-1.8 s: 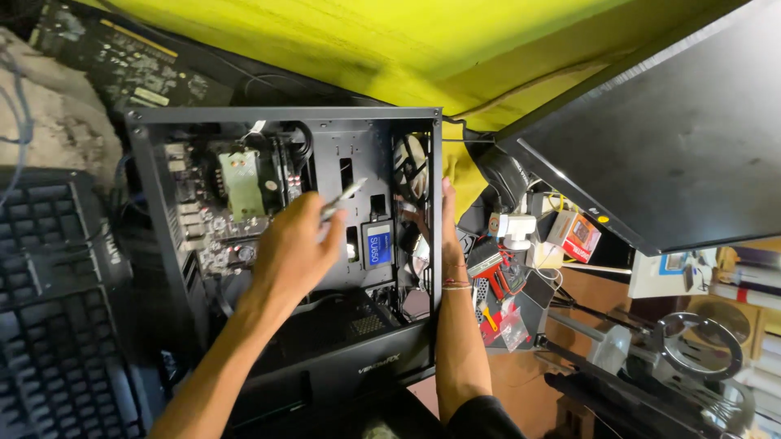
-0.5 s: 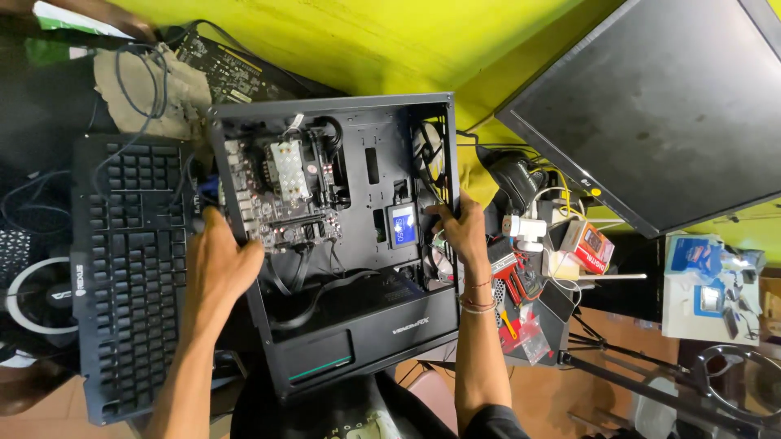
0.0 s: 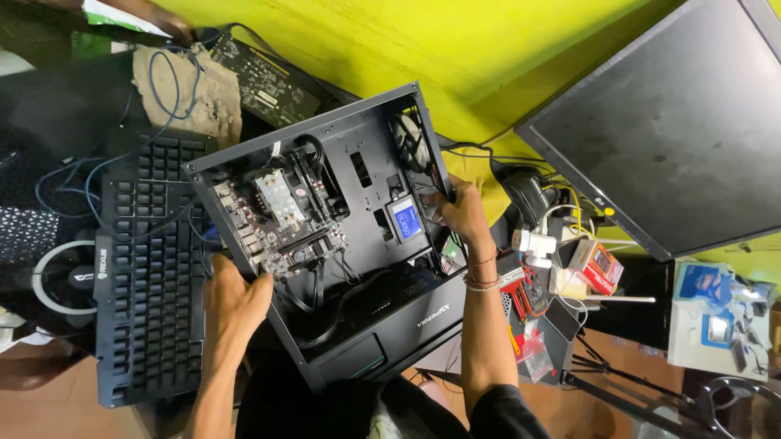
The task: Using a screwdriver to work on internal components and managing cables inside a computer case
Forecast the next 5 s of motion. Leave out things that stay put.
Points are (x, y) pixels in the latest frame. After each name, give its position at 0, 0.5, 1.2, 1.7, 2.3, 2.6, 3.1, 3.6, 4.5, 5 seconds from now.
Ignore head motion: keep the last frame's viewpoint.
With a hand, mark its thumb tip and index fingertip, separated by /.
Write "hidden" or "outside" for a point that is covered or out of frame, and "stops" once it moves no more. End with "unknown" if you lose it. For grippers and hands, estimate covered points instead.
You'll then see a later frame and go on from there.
open black computer case: (336, 232) (337, 230) (336, 224) (340, 223) (347, 222) (346, 230) (348, 247) stops
silver screwdriver: hidden hidden (226, 229) (284, 229) (449, 252) (438, 260) (389, 266) (260, 304) (250, 302) (248, 298)
left hand: (259, 280)/(239, 273) (264, 270)/(245, 265) (265, 242)/(239, 250) (313, 244)/(294, 253) (469, 274)/(451, 265) (454, 280)/(442, 275) (416, 289)/(399, 283) (310, 322)/(266, 317) (291, 306)/(269, 312) (273, 292)/(275, 301)
right hand: (431, 197)/(429, 193) (423, 189)/(422, 187) (418, 183)/(432, 159) (434, 179)/(439, 174) (506, 267)/(484, 266) (495, 273)/(477, 269) (473, 269)/(473, 253) (456, 261)/(460, 246) stops

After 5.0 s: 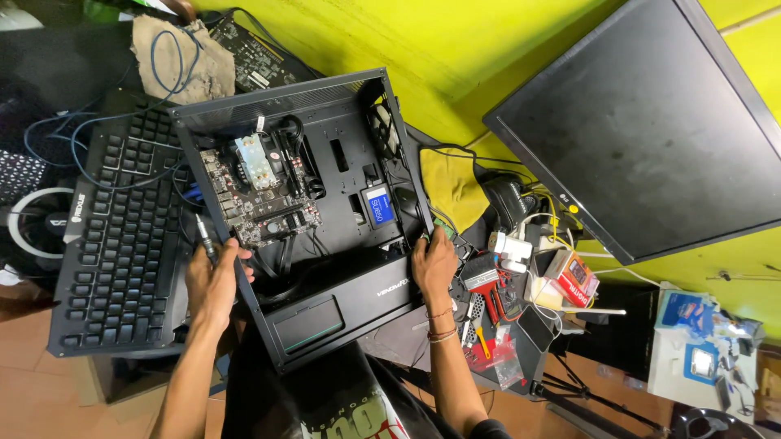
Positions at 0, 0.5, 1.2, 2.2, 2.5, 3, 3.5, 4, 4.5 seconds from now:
silver screwdriver: (207, 244) (224, 233) (238, 231) (216, 248) (220, 237) (216, 236) (292, 203) (364, 163) (366, 145)
left hand: (233, 241)/(235, 252) (246, 238)/(247, 250) (262, 240)/(259, 252) (240, 255)/(241, 263) (243, 246)/(242, 254) (241, 242)/(229, 252) (298, 221)/(302, 223) (357, 185)/(362, 179) (360, 168)/(359, 157)
right hand: (423, 243)/(429, 236) (431, 225)/(437, 231) (437, 223)/(440, 223) (430, 248)/(431, 242) (429, 249)/(430, 244) (425, 247)/(424, 245) (416, 213)/(426, 211) (416, 107)/(418, 126) (392, 86)/(395, 113)

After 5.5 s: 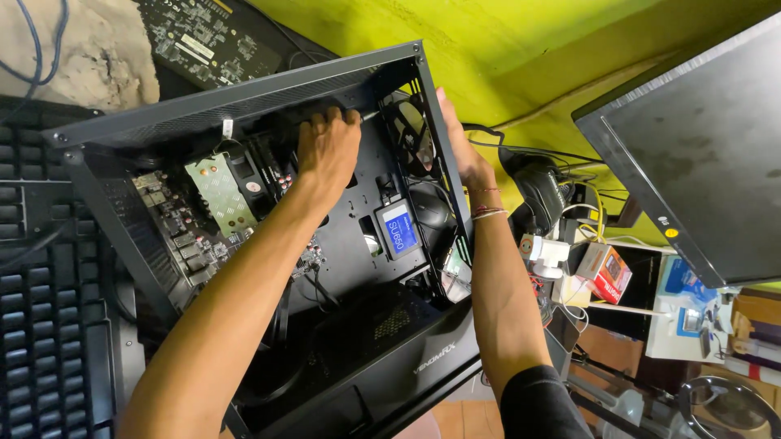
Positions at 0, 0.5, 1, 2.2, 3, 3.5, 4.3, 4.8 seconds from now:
left hand: (342, 136)/(346, 119) (344, 146)/(348, 118) (345, 146)/(351, 115) (346, 147)/(343, 121) (343, 147)/(337, 138) (341, 146)/(336, 136) (353, 154)/(345, 135) (344, 136)/(340, 146)
right hand: (433, 94)/(406, 135) (437, 96)/(414, 142) (436, 87)/(407, 140) (434, 88)/(411, 143) (437, 100)/(416, 152) (437, 92)/(417, 149) stops

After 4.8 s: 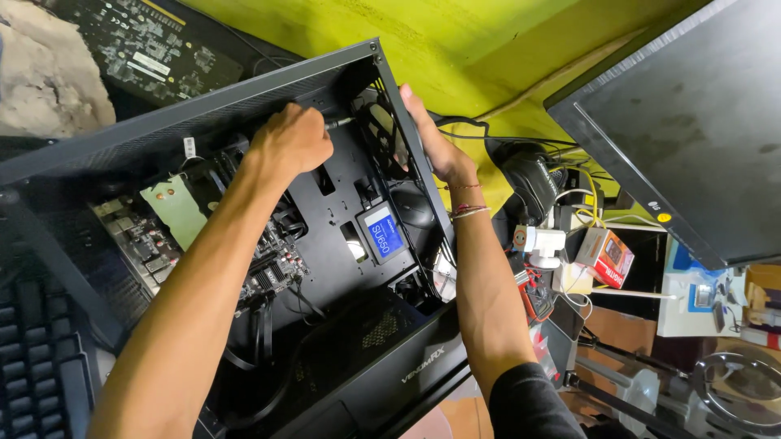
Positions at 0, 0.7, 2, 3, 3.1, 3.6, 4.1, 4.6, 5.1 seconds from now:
open black computer case: (264, 262) (263, 264) (273, 266) (274, 263) (276, 261) (277, 259) (276, 262) (277, 265) (281, 260)
left hand: (313, 143)/(312, 153) (315, 150)/(311, 151) (329, 136)/(327, 125) (357, 137)/(351, 149) (352, 128)/(346, 146) (343, 126)/(345, 144) (346, 126)/(333, 136) (352, 126)/(333, 140) (337, 127)/(339, 146)
right hand: (397, 85)/(387, 150) (403, 90)/(390, 150) (413, 91)/(385, 129) (407, 93)/(393, 150) (404, 89)/(393, 149) (413, 92)/(392, 149) (404, 92)/(391, 144) (405, 86)/(392, 148) (407, 84)/(395, 149)

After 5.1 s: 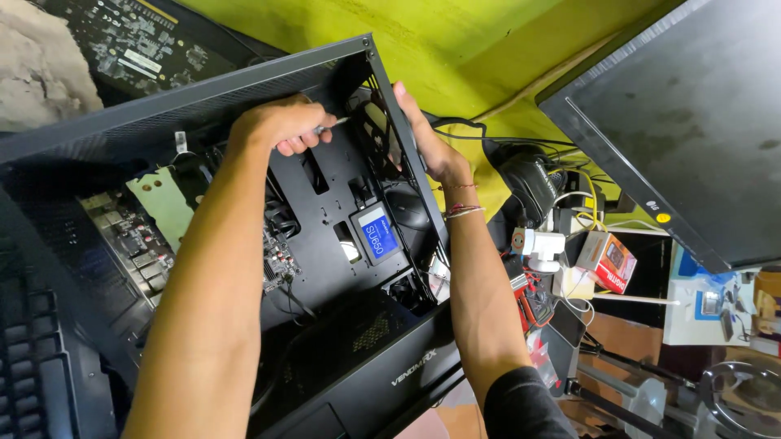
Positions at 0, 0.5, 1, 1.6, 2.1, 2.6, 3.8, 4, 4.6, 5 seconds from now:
left hand: (323, 125)/(325, 145) (312, 131)/(310, 124) (332, 123)/(332, 147) (329, 111)/(321, 148) (337, 115)/(316, 144) (324, 122)/(323, 144) (326, 129)/(313, 145) (318, 113)/(315, 138) (324, 122)/(322, 152) (323, 119)/(317, 143)
right hand: (386, 77)/(378, 146) (384, 84)/(375, 147) (397, 84)/(376, 130) (401, 85)/(374, 97) (387, 84)/(376, 142) (400, 85)/(395, 151) (392, 83)/(375, 145) (393, 79)/(376, 144) (391, 81)/(377, 143) (387, 76)/(373, 137)

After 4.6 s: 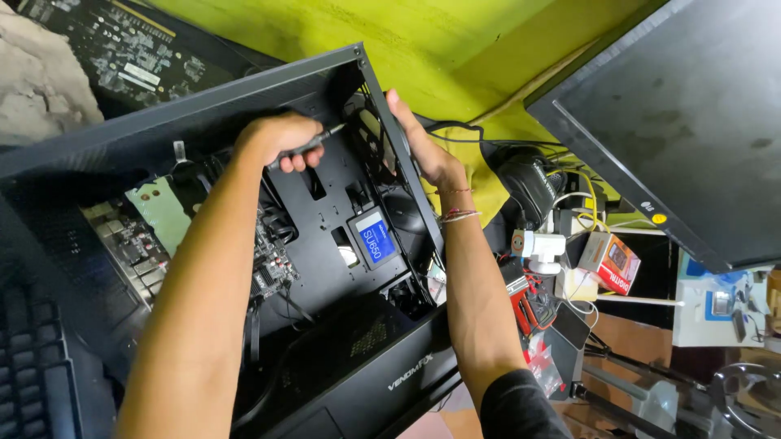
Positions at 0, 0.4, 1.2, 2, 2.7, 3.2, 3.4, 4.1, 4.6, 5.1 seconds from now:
left hand: (322, 131)/(319, 160) (320, 128)/(316, 150) (322, 125)/(307, 141) (323, 123)/(316, 156) (326, 137)/(321, 151) (321, 143)/(321, 139) (306, 139)/(307, 133) (330, 140)/(324, 150) (309, 135)/(311, 131) (337, 135)/(330, 154)
right hand: (381, 91)/(371, 151) (377, 86)/(367, 145) (378, 90)/(370, 144) (382, 97)/(374, 147) (383, 99)/(377, 146) (383, 97)/(372, 142) (384, 99)/(374, 143) (381, 92)/(372, 147) (379, 93)/(371, 132) (384, 93)/(373, 146)

